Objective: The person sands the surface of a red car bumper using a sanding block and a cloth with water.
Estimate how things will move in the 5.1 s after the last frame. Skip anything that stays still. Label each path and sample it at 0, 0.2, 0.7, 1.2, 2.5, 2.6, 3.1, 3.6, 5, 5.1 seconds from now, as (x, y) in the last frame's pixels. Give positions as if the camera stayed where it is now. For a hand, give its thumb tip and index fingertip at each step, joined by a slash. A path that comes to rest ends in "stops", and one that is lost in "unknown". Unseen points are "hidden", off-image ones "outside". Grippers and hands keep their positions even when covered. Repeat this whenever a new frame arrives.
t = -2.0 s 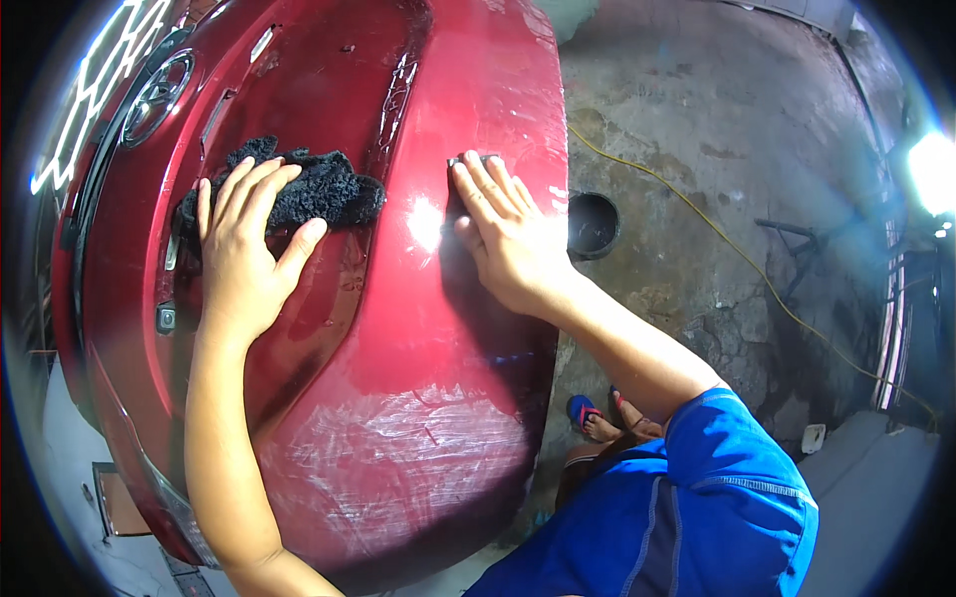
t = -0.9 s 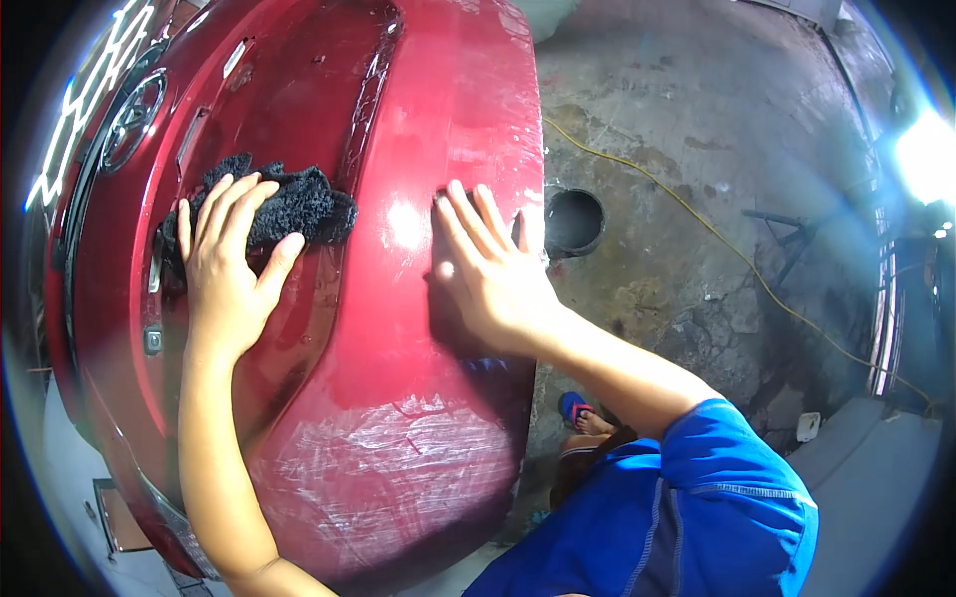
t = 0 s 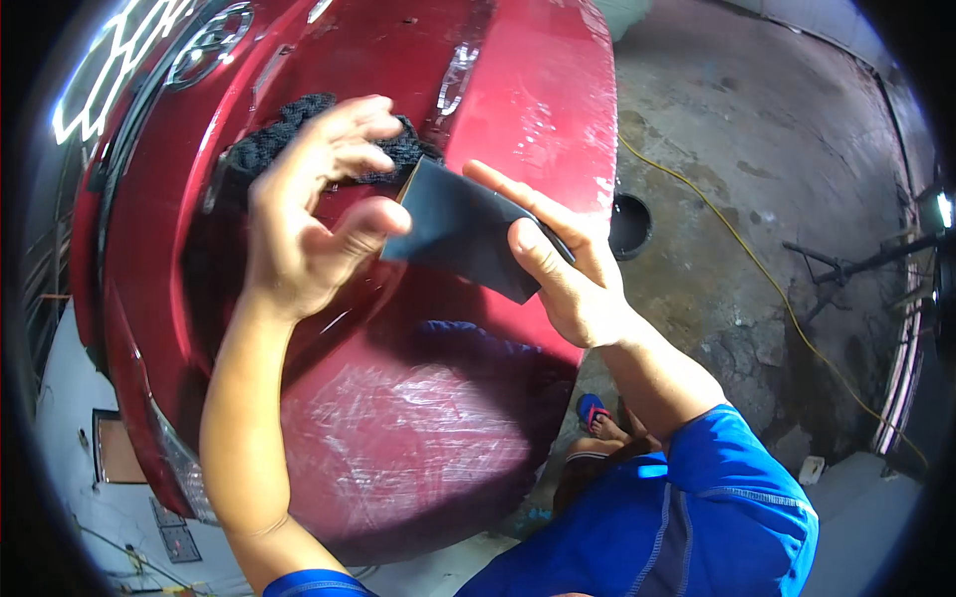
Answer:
dark sanding block wrapped in sandpaper: (466, 228) (449, 240) (429, 300) (456, 240) (483, 83) (515, 2) (519, 4) (501, 123) (549, 2) (498, 47)
black microfiber cloth: (321, 142) (321, 142) (321, 142) (356, 145) (332, 145) (337, 137) (344, 135) (323, 145) (374, 98) (349, 112)
left hand: (407, 219)/(383, 116) (446, 230)/(437, 207) (405, 243)/(448, 219) (336, 159)/(328, 133) (343, 167)/(330, 136) (347, 173)/(326, 141) (351, 177)/(329, 147) (341, 190)/(314, 160) (361, 179)/(328, 152) (343, 192)/(311, 166)
right hand: (503, 231)/(477, 170) (478, 291)/(460, 175) (452, 335)/(421, 260) (463, 267)/(457, 193) (481, 110)/(496, 58) (491, 33)/(512, 6) (493, 41)/(510, 13) (503, 147)/(513, 90) (531, 25)/(545, 8) (495, 78)/(506, 42)

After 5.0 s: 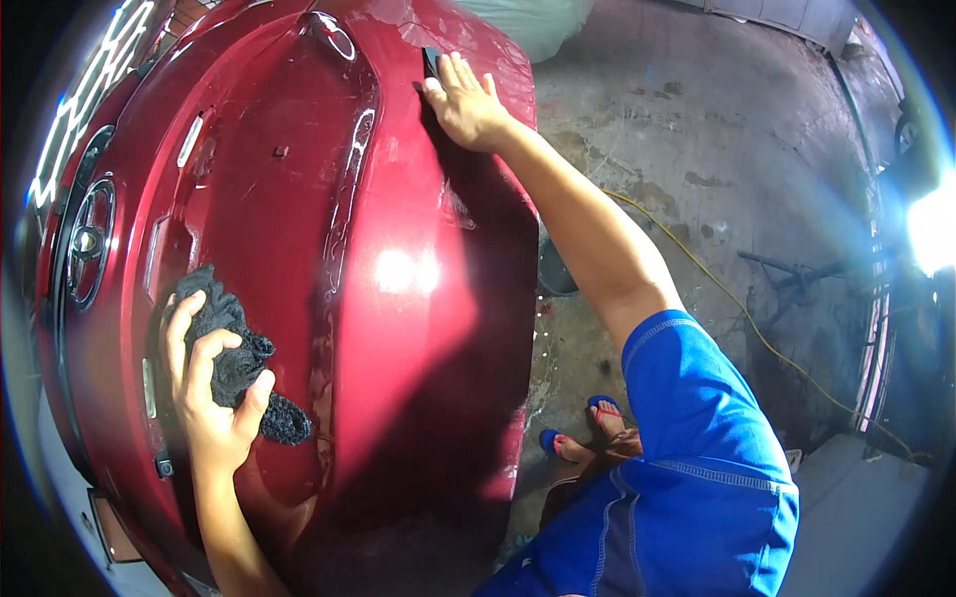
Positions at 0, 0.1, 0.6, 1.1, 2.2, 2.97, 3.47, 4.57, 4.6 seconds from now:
dark sanding block wrapped in sandpaper: (436, 70) (377, 154) (409, 97) (358, 144) (393, 229) (537, 351) (562, 288) (343, 342) (334, 305)
black microfiber cloth: (236, 355) (219, 373) (227, 367) (212, 382) (210, 395) (224, 268) stops
left hand: (264, 379)/(227, 352) (253, 391)/(217, 366) (261, 380)/(226, 355) (261, 388)/(221, 364) (256, 389)/(222, 366) (420, 147)/(395, 84) (435, 317)/(412, 226) (307, 412)/(251, 353) (287, 386)/(229, 323)
right hand: (414, 110)/(435, 75) (377, 202)/(388, 140) (397, 134)/(413, 93) (361, 196)/(373, 134) (397, 231)/(409, 169) (551, 375)/(520, 308) (577, 310)/(544, 248) (345, 312)/(352, 230) (341, 279)/(354, 198)

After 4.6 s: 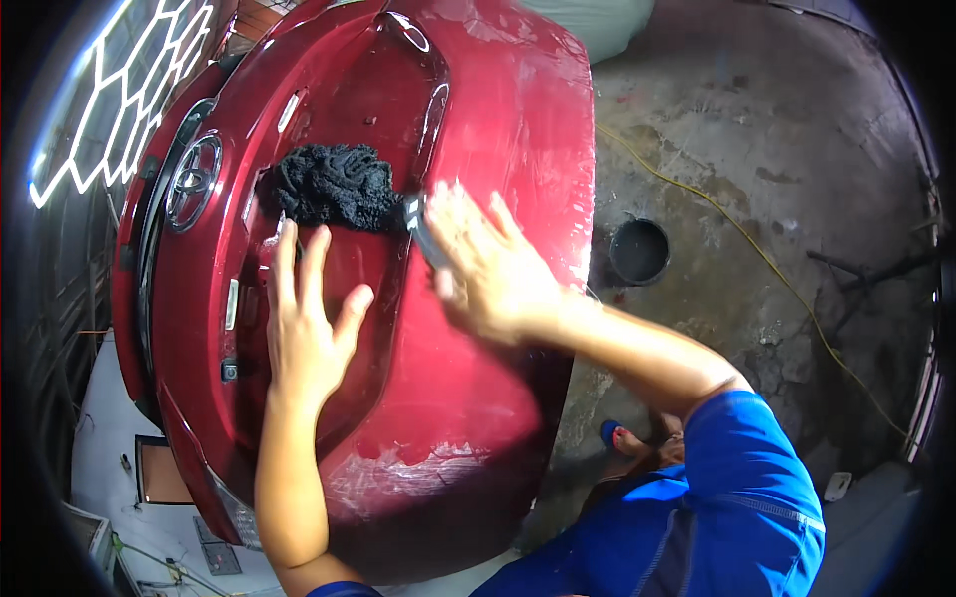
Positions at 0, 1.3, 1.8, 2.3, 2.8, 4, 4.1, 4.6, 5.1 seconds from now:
dark sanding block wrapped in sandpaper: (430, 236) (460, 224) (464, 100) (451, 168) (475, 168) (460, 75) (436, 215) (463, 80) (493, 128)
black microfiber cloth: (335, 188) (335, 188) (335, 188) (335, 188) (335, 188) (335, 188) (335, 188) (335, 188) (362, 209)
left hand: (377, 294)/(336, 234) (365, 212)/(333, 183) (370, 206)/(340, 177) (369, 215)/(337, 184) (373, 207)/(344, 178) (370, 213)/(339, 181) (362, 218)/(330, 186) (371, 205)/(342, 173) (328, 230)/(322, 200)
right hand: (440, 213)/(456, 150) (468, 235)/(462, 178) (459, 154)/(464, 105) (469, 200)/(467, 145) (490, 189)/(490, 130) (464, 130)/(465, 82) (462, 205)/(447, 143) (475, 132)/(473, 84) (470, 196)/(488, 136)

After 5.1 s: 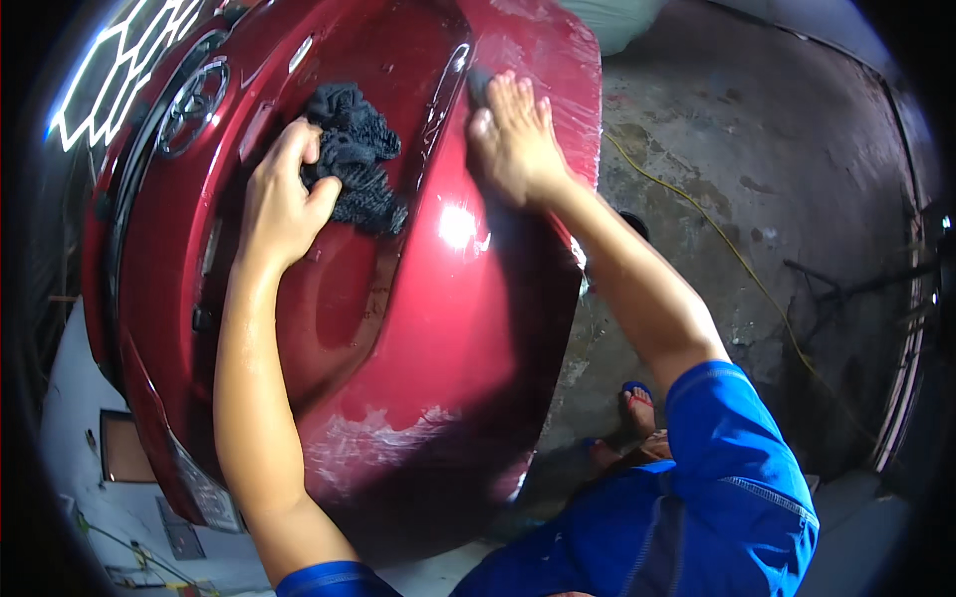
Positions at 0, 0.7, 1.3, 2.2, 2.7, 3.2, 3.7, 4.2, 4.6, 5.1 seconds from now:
dark sanding block wrapped in sandpaper: (484, 96) (514, 111) (530, 51) (528, 84) (518, 91) (508, 99) (497, 107) (425, 170) (391, 321) (449, 262)
black microfiber cloth: (350, 155) (346, 186) (342, 206) (347, 216) (366, 194) (346, 201) (373, 200) (338, 191) (336, 206) (331, 250)
left hand: (303, 188)/(300, 155) (384, 189)/(355, 133) (385, 183)/(355, 131) (397, 180)/(365, 130) (380, 174)/(366, 125) (373, 180)/(360, 133) (384, 185)/(370, 136) (365, 174)/(356, 134) (355, 156)/(343, 122) (363, 170)/(343, 120)
right hand: (455, 161)/(477, 105) (495, 168)/(522, 124) (519, 86)/(535, 62) (527, 126)/(536, 87) (519, 101)/(533, 68) (504, 78)/(519, 50) (478, 139)/(495, 87) (437, 238)/(430, 166) (424, 331)/(394, 260) (461, 292)/(453, 219)

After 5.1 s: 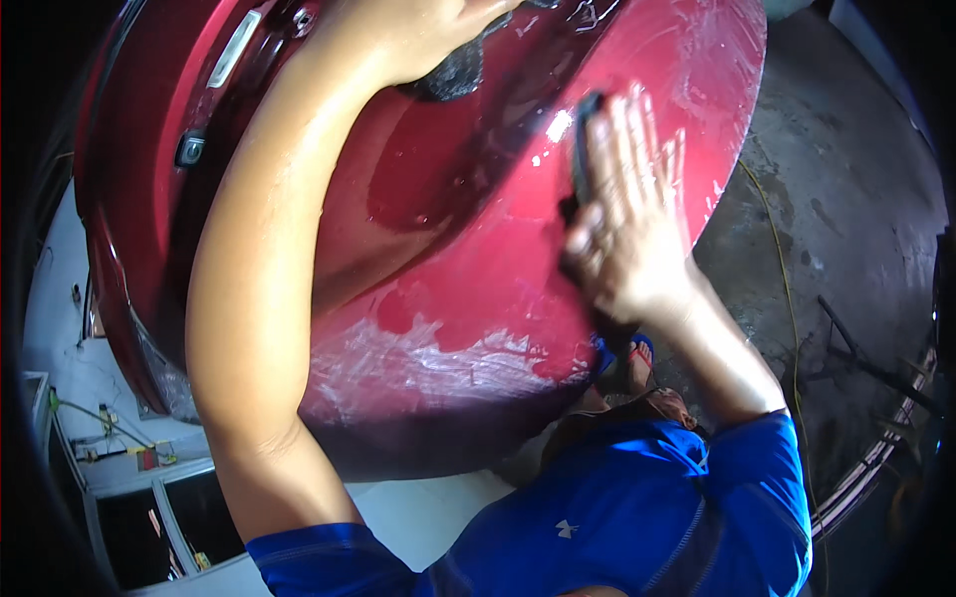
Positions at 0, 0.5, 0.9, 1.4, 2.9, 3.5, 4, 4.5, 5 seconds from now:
dark sanding block wrapped in sandpaper: (595, 146) (616, 184) (645, 146) (676, 104) outside (500, 211) (472, 183) (572, 125) (642, 93)
black microfiber cloth: (457, 63) (533, 59) (358, 63) (324, 49) (419, 40) (412, 41) (417, 26) (457, 18) (446, 44)
left hand: outside (587, 18)/outside (434, 57)/outside (358, 13)/(317, 9) (466, 21)/outside (458, 26)/outside (469, 13)/outside (507, 3)/outside (516, 9)/outside
right hand: (595, 188)/(620, 99) (584, 241)/(621, 154) unknown

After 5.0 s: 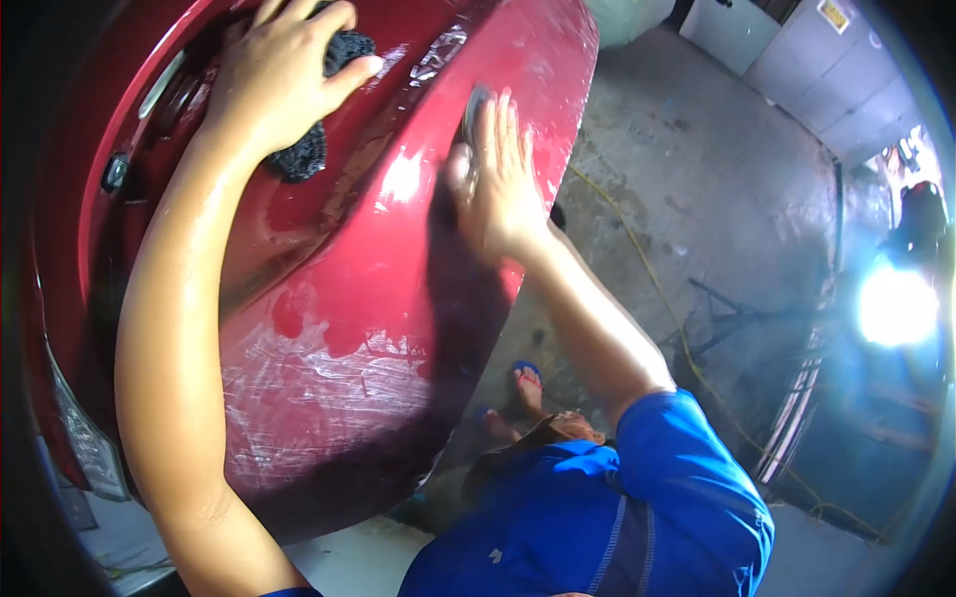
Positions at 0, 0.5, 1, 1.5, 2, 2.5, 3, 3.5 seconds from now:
dark sanding block wrapped in sandpaper: (478, 119) (465, 223) (499, 153) (530, 24) outside (484, 80) outside (492, 96)
black microfiber cloth: (321, 93) (333, 119) (337, 113) (338, 93) (337, 101) (337, 103) (339, 74) (327, 83)
left hand: (378, 59)/(354, 23) (379, 59)/(353, 11) (393, 62)/(365, 22) (373, 64)/(355, 24) (383, 59)/(359, 21) (371, 50)/(347, 15) (373, 56)/(354, 17) (345, 77)/(333, 40)
right hand: (459, 180)/(496, 124) (456, 253)/(484, 179) (489, 175)/(524, 112) (521, 45)/(547, 9) (523, 24)/outside (477, 103)/(497, 34) (497, 28)/outside (480, 108)/(511, 57)

